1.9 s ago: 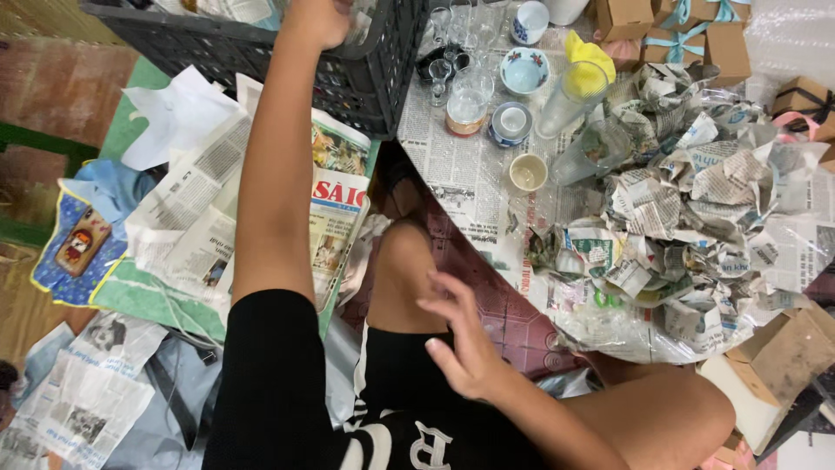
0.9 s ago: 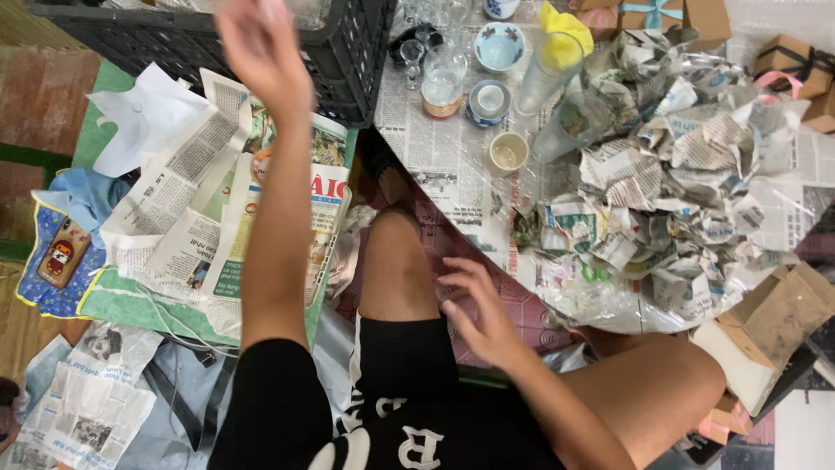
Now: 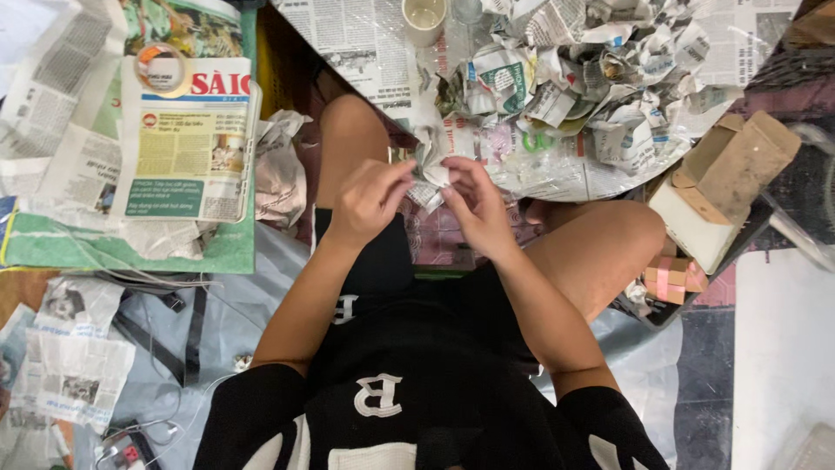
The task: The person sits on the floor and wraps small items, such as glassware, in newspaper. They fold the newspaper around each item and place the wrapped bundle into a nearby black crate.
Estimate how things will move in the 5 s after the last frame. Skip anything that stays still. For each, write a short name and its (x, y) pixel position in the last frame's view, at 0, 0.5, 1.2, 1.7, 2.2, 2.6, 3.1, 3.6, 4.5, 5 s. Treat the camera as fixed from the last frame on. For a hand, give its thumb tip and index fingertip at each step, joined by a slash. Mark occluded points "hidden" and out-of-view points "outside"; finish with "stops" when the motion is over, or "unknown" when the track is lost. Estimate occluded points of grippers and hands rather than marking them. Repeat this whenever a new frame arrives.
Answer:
newspaper sheet with blue headline: (428, 180) (359, 167) (391, 229) (400, 203) (402, 179) (408, 183) (382, 195) (368, 182) (342, 192) (349, 192)
left hand: (408, 180)/(410, 160) (304, 173)/(301, 165) (378, 220)/(364, 187) (352, 200)/(343, 179) (380, 214)/(374, 185) (383, 225)/(374, 221) (358, 250)/(368, 251) (313, 239)/(324, 240) (375, 216)/(360, 168) (382, 223)/(377, 178)
right hand: (447, 193)/(448, 165) (439, 189)/(433, 182) (421, 221)/(435, 219) (449, 164)/(454, 180) (437, 174)/(449, 186) (448, 160)/(456, 175) (420, 166)/(435, 142) (430, 168)/(446, 158) (409, 187)/(404, 178) (400, 55)/(414, 41)

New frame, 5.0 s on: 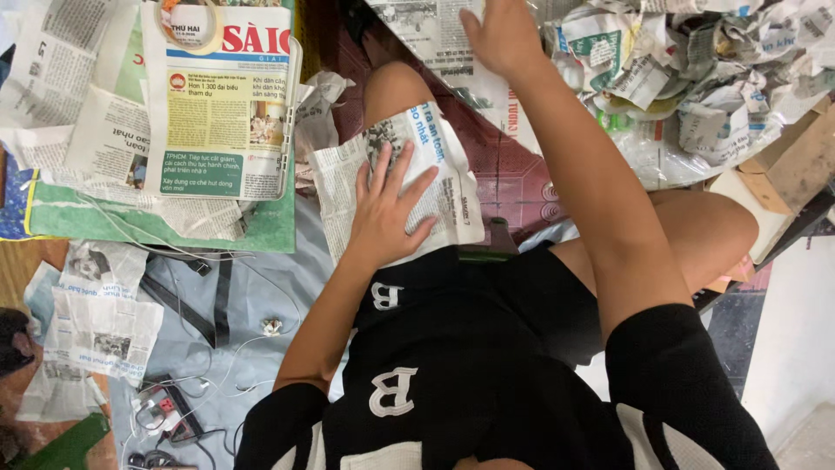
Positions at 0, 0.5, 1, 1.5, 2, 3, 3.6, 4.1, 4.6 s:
newspaper sheet with blue headline: (402, 183) (399, 182) (391, 186) (377, 165) (424, 180) (390, 220) (396, 205) (375, 209) (382, 202)
beige cup: hidden (457, 36) (371, 216) (385, 222) (401, 218) (404, 236) hidden hidden hidden
left hand: (434, 220)/(435, 171) (435, 223)/(436, 175) (433, 252)/(432, 247) (315, 161)/(317, 153) (402, 223)/(397, 202) (382, 189)/(408, 155) (375, 173)/(395, 152) (329, 196)/(363, 184) (362, 227)/(367, 226)
right hand: (465, 13)/outside (470, 27)/(477, 21) (400, 222)/(382, 208) (409, 220)/(393, 215) (455, 157)/(478, 129) (398, 250)/(392, 203) (415, 240)/(421, 194) (403, 247)/(390, 196) (409, 234)/(391, 199)

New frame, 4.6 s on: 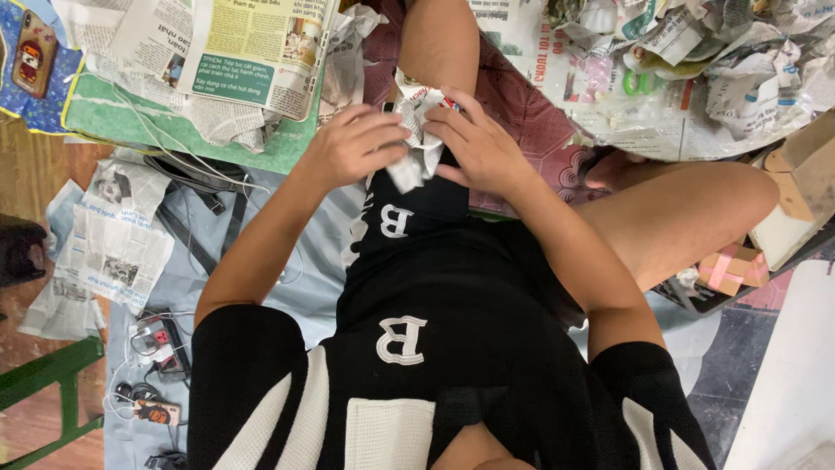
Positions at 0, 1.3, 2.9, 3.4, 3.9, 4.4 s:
newspaper sheet with blue headline: (419, 128) (492, 48) hidden hidden hidden hidden
newspaper sheet with red headline: hidden hidden hidden hidden outside (537, 132)
left hand: (395, 150)/(401, 149) (461, 84)/(461, 70) unknown
right hand: (438, 169)/(428, 125) (496, 122)/(523, 58) (455, 108)/(468, 45) (445, 98)/(454, 40) (464, 108)/(469, 63) (566, 134)/(565, 121)

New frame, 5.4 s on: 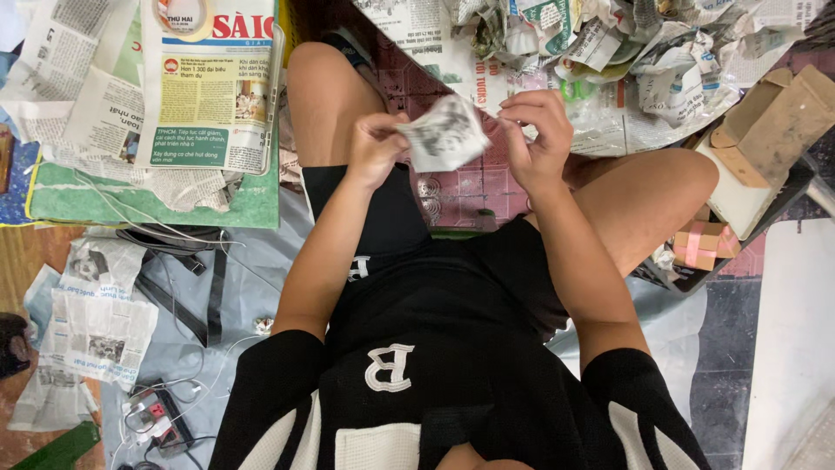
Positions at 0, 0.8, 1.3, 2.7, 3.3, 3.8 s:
newspaper sheet with red headline: (446, 134) (435, 136) (410, 108) (432, 112) (413, 100) (345, 151)
left hand: (409, 142)/(408, 125) (422, 153)/(412, 149) (361, 94)/(368, 89) (400, 150)/(420, 100) (381, 136)/(373, 102) (284, 164)/(255, 129)
right hand: (503, 116)/(507, 114) (450, 145)/(455, 116) (439, 141)/(440, 132) (458, 139)/(472, 133) (509, 88)/(510, 106) (428, 135)/(443, 118)

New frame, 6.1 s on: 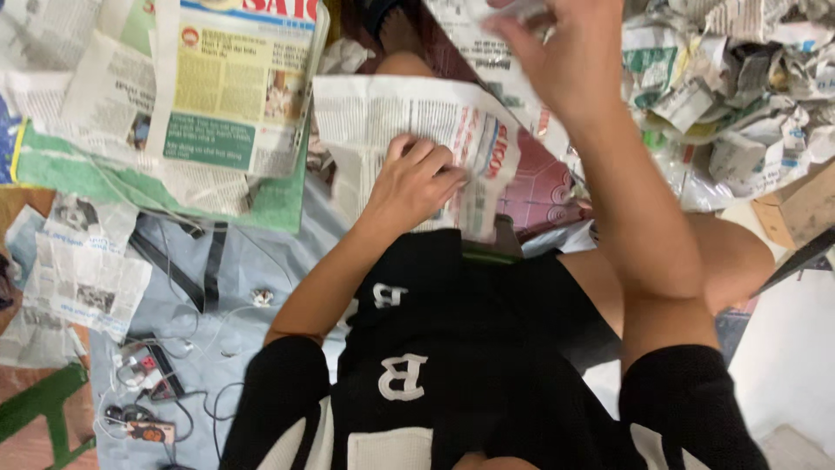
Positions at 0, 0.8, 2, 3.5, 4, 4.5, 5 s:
newspaper sheet with red headline: (415, 146) (397, 140) (445, 151) (416, 171) (407, 170) (408, 172) (427, 169)
left hand: (456, 183)/(459, 178) (337, 129)/(335, 118) (410, 173)/(396, 158) (403, 158)/(418, 141) (391, 197)/(388, 159) (408, 197)/(401, 187) (414, 216)/(432, 182)

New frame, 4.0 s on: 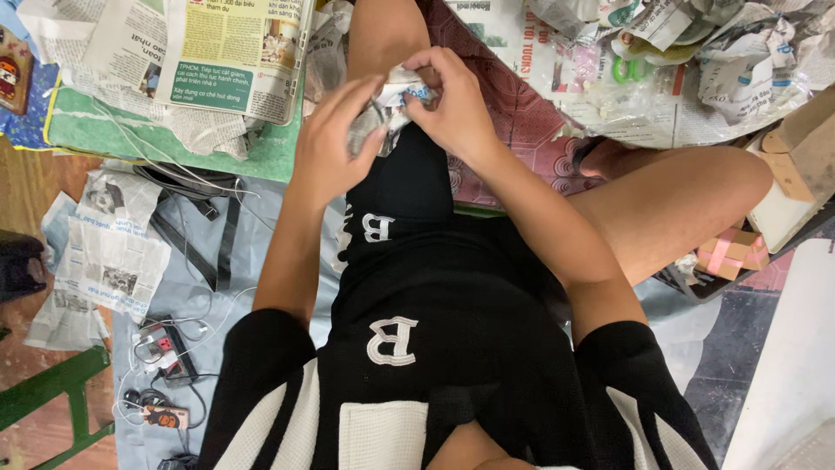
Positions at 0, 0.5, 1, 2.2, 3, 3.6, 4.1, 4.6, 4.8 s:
newspaper sheet with red headline: (395, 104) (396, 105) (415, 103) hidden hidden hidden hidden hidden hidden
left hand: (379, 128)/(374, 86) (396, 130)/(389, 119) (403, 151)/(418, 112) (599, 114)/(640, 67) (587, 128)/(632, 92) unknown
right hand: (407, 98)/(412, 65) (408, 103)/(410, 84) (425, 132)/(420, 101) unknown

